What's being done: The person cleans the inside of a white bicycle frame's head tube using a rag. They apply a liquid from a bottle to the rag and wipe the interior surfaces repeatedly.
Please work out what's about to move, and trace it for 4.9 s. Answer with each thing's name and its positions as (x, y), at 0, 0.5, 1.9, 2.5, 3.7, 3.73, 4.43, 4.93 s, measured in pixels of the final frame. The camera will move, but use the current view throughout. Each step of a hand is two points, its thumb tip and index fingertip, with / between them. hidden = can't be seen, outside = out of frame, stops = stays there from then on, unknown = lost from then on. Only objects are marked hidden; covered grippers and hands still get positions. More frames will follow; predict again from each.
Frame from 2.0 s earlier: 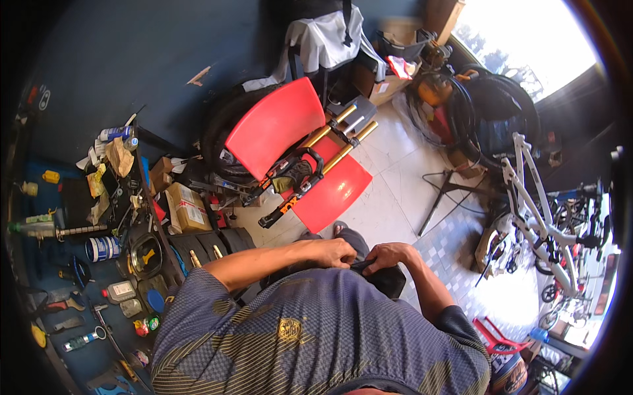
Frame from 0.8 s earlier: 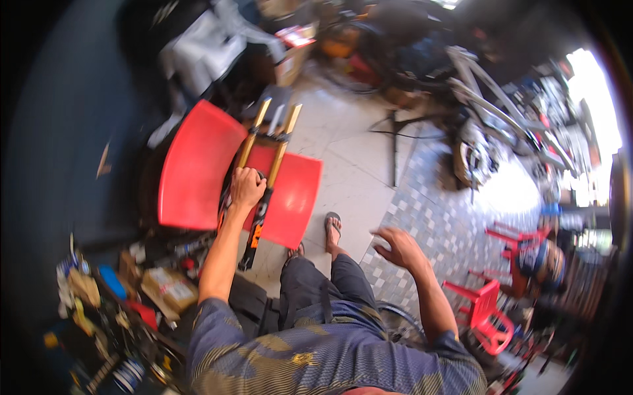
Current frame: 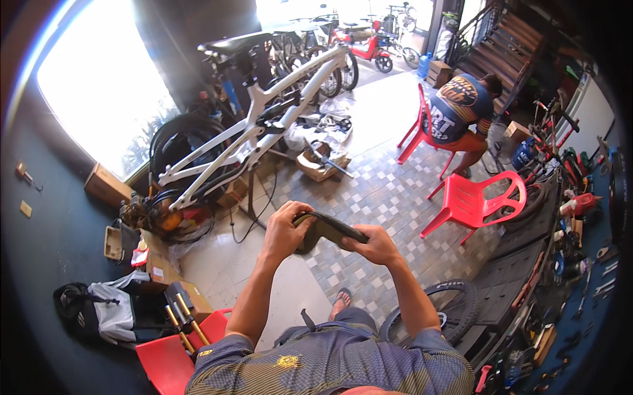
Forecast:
olive and black cloth: (324, 230) (428, 174) hidden (350, 53) (344, 61) (345, 61) hidden hidden
white plastic tie: hidden hidden (334, 58) (342, 59) (345, 65) (345, 65) (341, 61) (341, 58)
left hand: (312, 218)/(309, 211) (392, 153)/(387, 150) (346, 70)/(342, 72) (353, 63)/(348, 57) (348, 67)/(347, 65) (348, 66)/(348, 65) (347, 68)/(345, 68) (345, 63)/(343, 64)
right hand: (345, 241)/(346, 240) (441, 146)/(429, 154) (348, 53)/(343, 48) (344, 57)/(341, 56) (343, 63)/(341, 65) (344, 63)/(341, 65) (344, 57)/(346, 53) (345, 56)/(344, 51)

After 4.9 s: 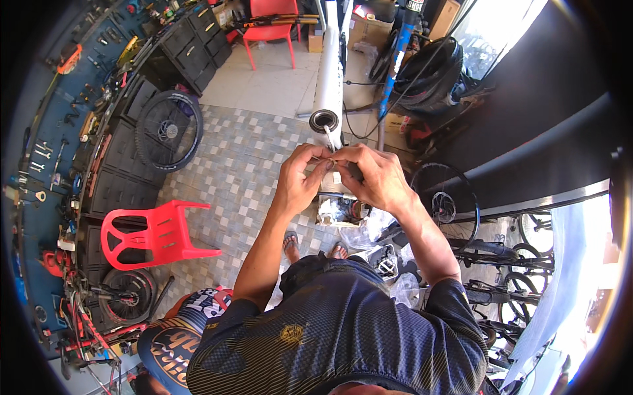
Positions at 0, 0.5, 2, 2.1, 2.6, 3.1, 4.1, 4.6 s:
left hand: (329, 163)/(327, 154) (332, 165)/(326, 157) (328, 163)/(326, 155) (328, 162)/(326, 153) (330, 161)/(325, 153) (330, 165)/(323, 157) (335, 162)/(330, 152) (322, 156)/(314, 155)
right hand: (341, 171)/(339, 157) (346, 166)/(338, 152) (339, 166)/(343, 161) (338, 168)/(343, 161) (344, 166)/(346, 161) (339, 171)/(335, 160) (345, 170)/(356, 157) (340, 163)/(342, 143)

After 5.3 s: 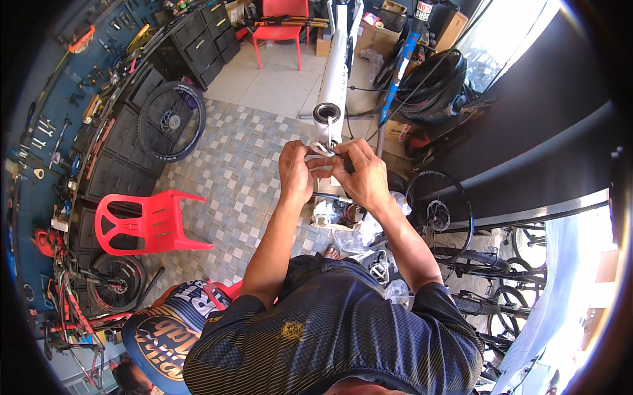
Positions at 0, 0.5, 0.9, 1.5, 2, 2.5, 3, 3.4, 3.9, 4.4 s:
olive and black cloth: (349, 168) (360, 187) (369, 202) (397, 222) (396, 219) (380, 211) (377, 210) (372, 219) (374, 224) (373, 224)
white plastic tie: (324, 147) (326, 146) (322, 166) (336, 180) (350, 193) hidden hidden hidden hidden hidden
thin metal headset rings: (333, 147) (332, 153) (349, 176) (389, 192) (393, 192) (375, 183) (372, 181) (367, 185) (371, 192) (368, 193)
headset bearing ring: (326, 113) (326, 113) (326, 113) (326, 113) (326, 113) (326, 114) (256, 65) (320, 169) hidden hidden
left hand: (308, 147)/(307, 145) (302, 149)/(299, 143) (311, 166)/(310, 156) (308, 226)/(303, 225) (340, 165)/(341, 152) (322, 122)/(318, 119) (240, 59)/(253, 61) (303, 154)/(315, 157) (309, 153)/(327, 145) (311, 155)/(319, 152)
right hand: (336, 162)/(339, 152) (337, 168)/(339, 158) (355, 183)/(355, 177) (389, 196)/(394, 192) (394, 194)/(397, 194) (375, 188)/(379, 187) (372, 187)/(376, 186) (370, 188)/(372, 190) (372, 195)/(373, 197) (369, 195)/(370, 197)

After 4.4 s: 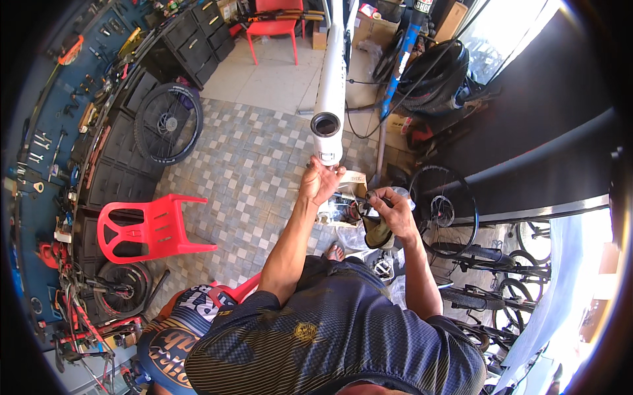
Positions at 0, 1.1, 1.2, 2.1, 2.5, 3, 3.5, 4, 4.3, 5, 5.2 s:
olive and black cloth: (376, 229) (378, 225) (381, 226) (428, 242) (426, 252) (369, 242) (282, 212) (199, 149) (206, 117) (187, 37) (185, 25)
thin metal headset rings: (371, 197) (371, 194) (376, 193) (446, 212) (442, 225) (366, 212) (270, 181) (189, 130) (178, 111) (164, 65) (164, 49)
headset bearing ring: hidden hidden hidden hidden (310, 216) (320, 192) (253, 175) (183, 131) (177, 111) (164, 64) (164, 49)
left hand: (309, 160)/(318, 156) (333, 150)/(334, 143) (332, 150)/(335, 144) (321, 158)/(341, 153) (315, 226)/(305, 219) (317, 194)/(321, 197) (250, 180)/(259, 181) (184, 135)/(189, 135) (178, 114)/(180, 115) (165, 65)/(163, 66) (165, 50)/(163, 52)
right hand: (372, 200)/(373, 201) (377, 196)/(379, 199) (380, 196)/(380, 199) (446, 213)/(442, 216) (441, 227)/(439, 229) (367, 213)/(364, 215) (276, 177)/(271, 182) (192, 129)/(194, 130) (199, 98)/(200, 98) (190, 29)/(190, 27) (189, 19)/(189, 16)

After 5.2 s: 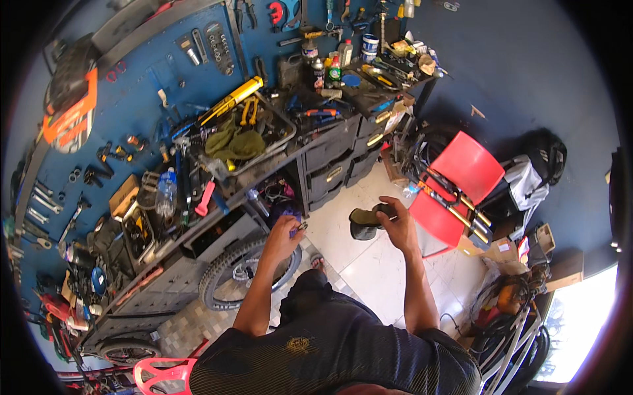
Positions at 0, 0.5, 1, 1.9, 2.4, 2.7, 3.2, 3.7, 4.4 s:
olive and black cloth: (366, 222) (388, 156) (386, 91) (340, 90) (360, 94) stops
thin metal headset rings: (302, 226) (316, 132) (310, 104) hidden hidden hidden hidden hidden hidden
headset bearing ring: (302, 226) (316, 132) (310, 104) hidden hidden hidden hidden hidden hidden
green towel rag: (234, 142) (234, 142) (234, 142) (234, 142) (230, 151) (242, 143) (234, 142) (234, 142) (218, 150)
dark grey rag: hidden (299, 90) (299, 90) (299, 90) (299, 90) (299, 90) (290, 94) (281, 98) hidden
left hand: (303, 232)/(298, 228) (317, 137)/(313, 133) (312, 107)/(308, 104) (255, 139)/(226, 145) (218, 148)/(216, 155) (235, 124)/(219, 128) (310, 98)/(305, 95) (280, 105)/(272, 112) (183, 153)/(175, 161)
right hand: (381, 216)/(382, 201) (397, 127)/(397, 122) (386, 68)/(391, 67) (338, 91)/(333, 75) (305, 121)/(297, 110) (347, 98)/(350, 97) (358, 98)/(363, 101) (345, 84)/(346, 78) (252, 114)/(249, 112)

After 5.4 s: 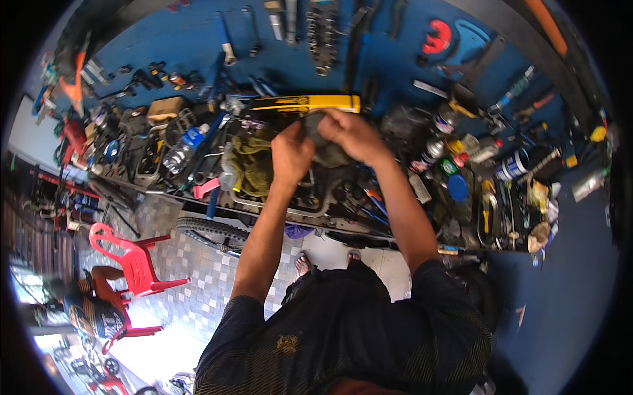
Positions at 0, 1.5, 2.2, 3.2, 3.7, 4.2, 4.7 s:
headset bearing ring: hidden (388, 158) hidden (389, 174) (390, 177) (390, 164) (382, 175)
dark grey rag: (326, 138) (329, 183) (364, 182) (377, 190) (380, 186) (376, 191) (346, 174)
left hand: (308, 136)/(309, 134) (313, 167)/(326, 161) (368, 168)/(374, 166) (377, 178)/(381, 173) (380, 176)/(385, 178) (380, 175)/(378, 159) (332, 150)/(342, 146)
right hand: (321, 124)/(315, 114) (394, 161)/(395, 158) (371, 194)/(375, 186) (401, 182)/(389, 180) (395, 181)/(390, 183) (396, 171)/(393, 175) (391, 178)/(383, 183)

